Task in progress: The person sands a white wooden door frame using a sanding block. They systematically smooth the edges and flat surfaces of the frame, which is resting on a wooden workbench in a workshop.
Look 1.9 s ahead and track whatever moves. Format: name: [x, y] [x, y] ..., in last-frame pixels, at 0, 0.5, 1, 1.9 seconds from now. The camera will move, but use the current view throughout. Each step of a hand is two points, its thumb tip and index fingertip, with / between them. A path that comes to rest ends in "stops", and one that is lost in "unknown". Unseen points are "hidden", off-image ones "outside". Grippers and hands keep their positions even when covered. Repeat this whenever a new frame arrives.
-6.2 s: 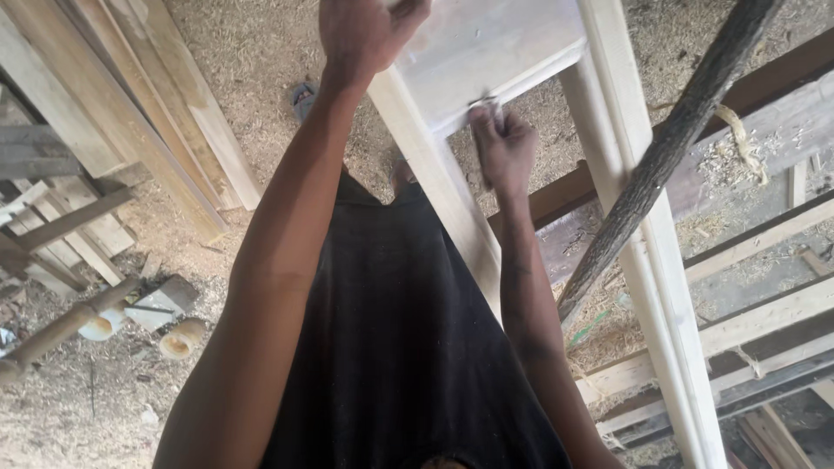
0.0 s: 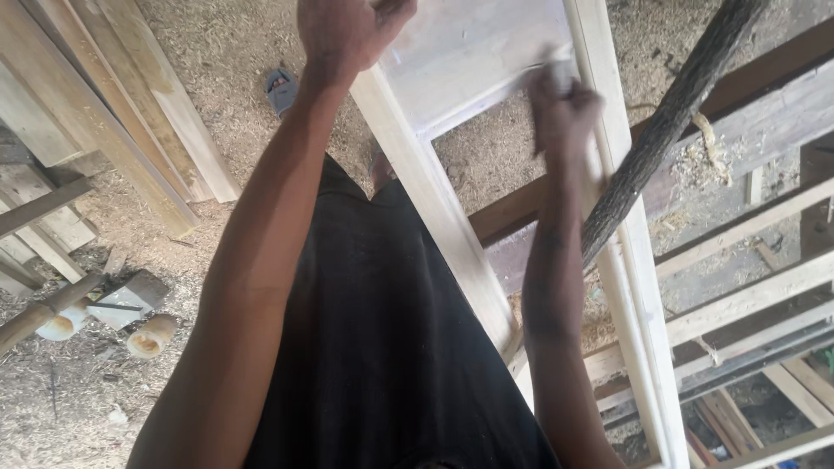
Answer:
folded sandpaper sanding block: [555, 74] [543, 84] [494, 99] [521, 82]
right hand: [545, 60]/[528, 96] [524, 70]/[516, 87] [482, 91]/[480, 96] [502, 76]/[499, 108]

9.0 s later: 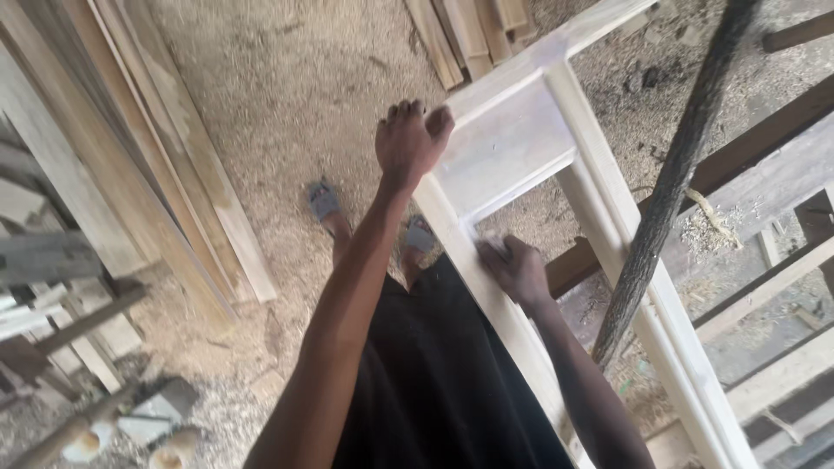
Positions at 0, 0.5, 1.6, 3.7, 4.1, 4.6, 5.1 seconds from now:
folded sandpaper sanding block: [494, 244] [486, 222] [494, 232] [485, 219] [493, 234] [483, 212] [486, 218]
left hand: [448, 116]/[420, 111] [443, 113]/[416, 111] [444, 107]/[418, 118] [446, 119]/[424, 128] [439, 112]/[416, 101] [438, 108]/[415, 101] [437, 114]/[412, 108]
right hand: [480, 248]/[500, 258] [478, 239]/[490, 240] [481, 238]/[490, 249] [473, 224]/[480, 231] [480, 241]/[487, 243] [468, 219]/[476, 228] [474, 219]/[482, 222]

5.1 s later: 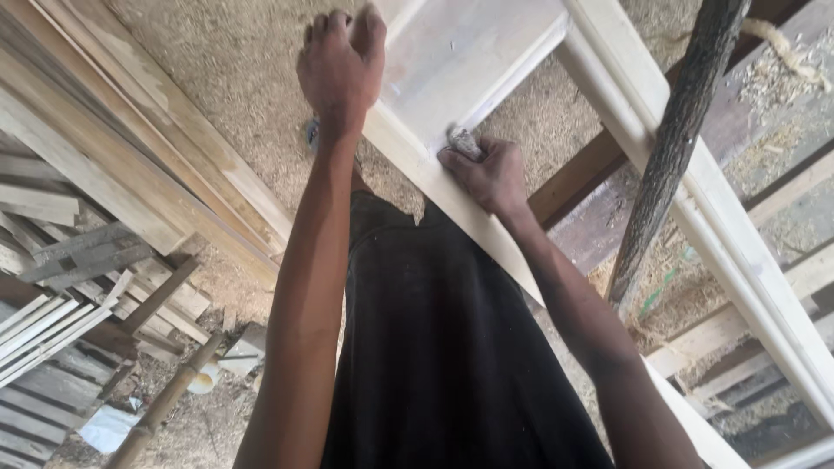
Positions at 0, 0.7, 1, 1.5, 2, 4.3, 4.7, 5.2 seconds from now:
folded sandpaper sanding block: [461, 142] [456, 132] [474, 107] [460, 127] [465, 118] [429, 123] [394, 101] [378, 76]
right hand: [445, 147]/[459, 147] [442, 141]/[455, 144] [449, 125]/[462, 121] [451, 133]/[461, 125] [451, 125]/[463, 121] [419, 134]/[431, 137] [381, 110]/[400, 112] [380, 91]/[388, 89]

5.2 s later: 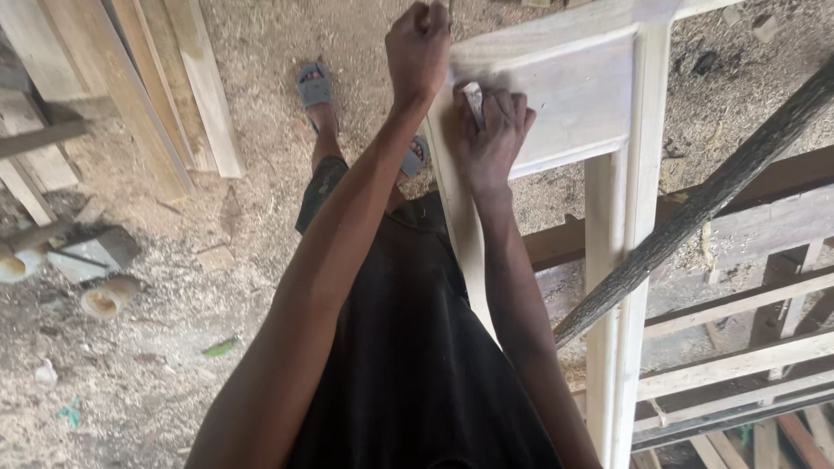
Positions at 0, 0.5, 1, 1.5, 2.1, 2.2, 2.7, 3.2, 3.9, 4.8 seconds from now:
folded sandpaper sanding block: [473, 102] [473, 127] [475, 154] [471, 118] [474, 133] [480, 172] [480, 174] [475, 158] [471, 134] hidden
left hand: [437, 11]/[438, 42] [441, 9]/[444, 40] [442, 13]/[446, 44] [442, 9]/[438, 47] [442, 9]/[441, 44] [442, 11]/[440, 44] [442, 10]/[439, 44] [444, 12]/[442, 47] [447, 4]/[441, 27] [442, 155]/[460, 138]
right hand: [467, 115]/[474, 117] [461, 120]/[466, 121] [462, 133]/[470, 133] [462, 119]/[469, 122] [464, 127]/[469, 122] [466, 154]/[471, 160] [468, 160]/[472, 149] [464, 149]/[471, 143] [473, 141]/[476, 123] [447, 168]/[460, 152]

